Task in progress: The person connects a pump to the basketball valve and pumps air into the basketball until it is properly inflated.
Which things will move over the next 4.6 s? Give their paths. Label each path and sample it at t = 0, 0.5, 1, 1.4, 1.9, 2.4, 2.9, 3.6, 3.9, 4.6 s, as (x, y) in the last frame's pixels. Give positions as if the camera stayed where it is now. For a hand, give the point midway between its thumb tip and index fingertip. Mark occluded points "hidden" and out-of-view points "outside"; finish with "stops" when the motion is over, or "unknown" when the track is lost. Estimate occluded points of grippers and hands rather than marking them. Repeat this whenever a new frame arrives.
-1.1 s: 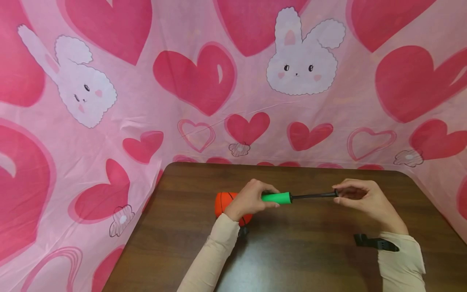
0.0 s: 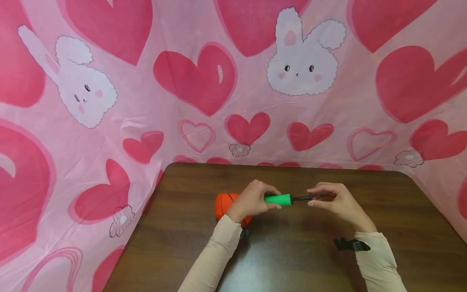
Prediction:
right hand: (310, 200) (302, 202) (304, 202) (320, 199) (338, 196) (334, 197) (311, 199) (303, 202) (307, 202) (338, 197)

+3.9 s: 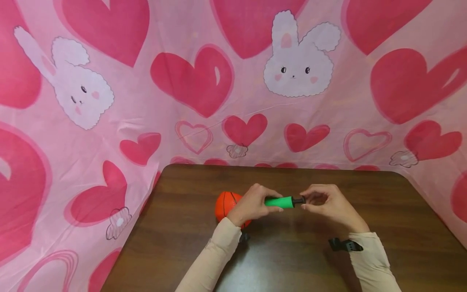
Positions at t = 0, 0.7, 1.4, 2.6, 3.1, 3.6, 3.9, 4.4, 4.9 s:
right hand: (303, 203) (334, 198) (329, 197) (300, 203) (317, 201) (333, 198) (333, 197) (327, 198) (302, 202)

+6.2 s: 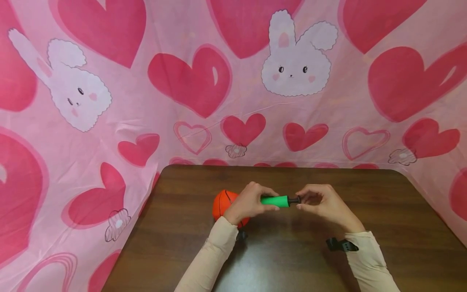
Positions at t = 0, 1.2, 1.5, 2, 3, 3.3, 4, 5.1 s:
right hand: (298, 204) (333, 197) (333, 196) (321, 196) (299, 203) (299, 203) (320, 198) (327, 197)

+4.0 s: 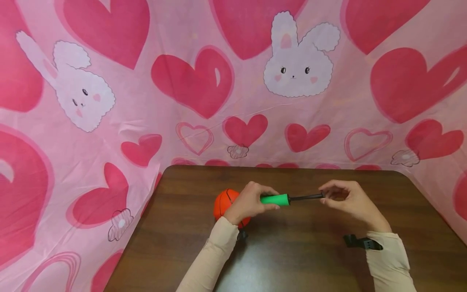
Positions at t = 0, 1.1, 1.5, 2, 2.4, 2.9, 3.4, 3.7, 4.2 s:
right hand: (322, 199) (329, 198) (307, 200) (297, 205) (298, 204) (298, 204) (300, 206) (312, 201) (332, 196)

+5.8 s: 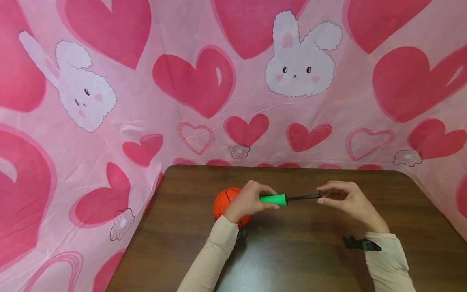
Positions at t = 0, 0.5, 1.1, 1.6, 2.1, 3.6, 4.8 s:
right hand: (320, 198) (306, 201) (296, 204) (297, 204) (298, 205) (328, 196) (299, 203)

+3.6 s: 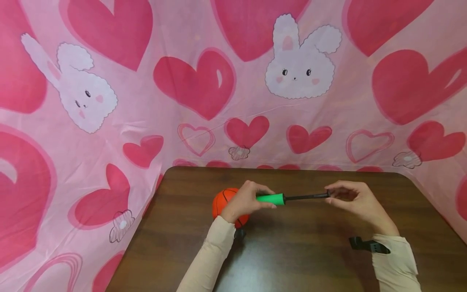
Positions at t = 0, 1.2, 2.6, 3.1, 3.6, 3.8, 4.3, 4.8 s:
right hand: (328, 198) (299, 205) (302, 204) (322, 198) (329, 197) (328, 197) (319, 198) (305, 202)

